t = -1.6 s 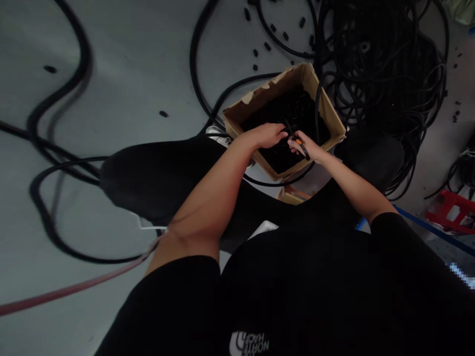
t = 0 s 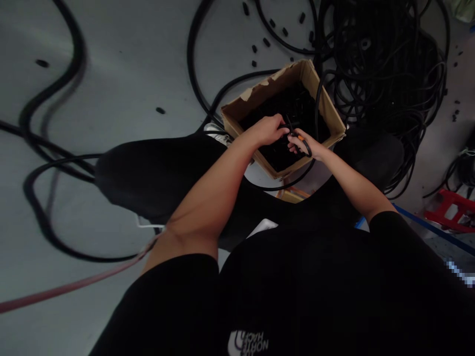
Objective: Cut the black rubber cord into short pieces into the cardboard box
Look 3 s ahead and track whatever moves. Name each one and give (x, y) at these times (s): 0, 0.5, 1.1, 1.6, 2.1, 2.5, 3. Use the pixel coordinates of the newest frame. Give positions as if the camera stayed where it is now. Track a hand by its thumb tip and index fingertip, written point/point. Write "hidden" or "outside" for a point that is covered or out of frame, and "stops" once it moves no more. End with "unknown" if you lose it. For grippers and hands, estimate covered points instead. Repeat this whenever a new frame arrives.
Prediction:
long black rubber cord: (284, 126) (285, 127) (285, 134) (284, 135) (272, 114) (284, 121) hidden
left hand: (283, 131)/(284, 126) (283, 132)/(285, 130) (284, 136)/(280, 133) (283, 138)/(279, 135) (275, 118)/(272, 115) (298, 128)/(291, 130) unknown
right hand: (282, 137)/(288, 137) (282, 133)/(287, 136) (287, 143)/(289, 146) (285, 149)/(292, 149) (286, 139)/(288, 137) (282, 142)/(283, 128) (285, 131)/(279, 111)

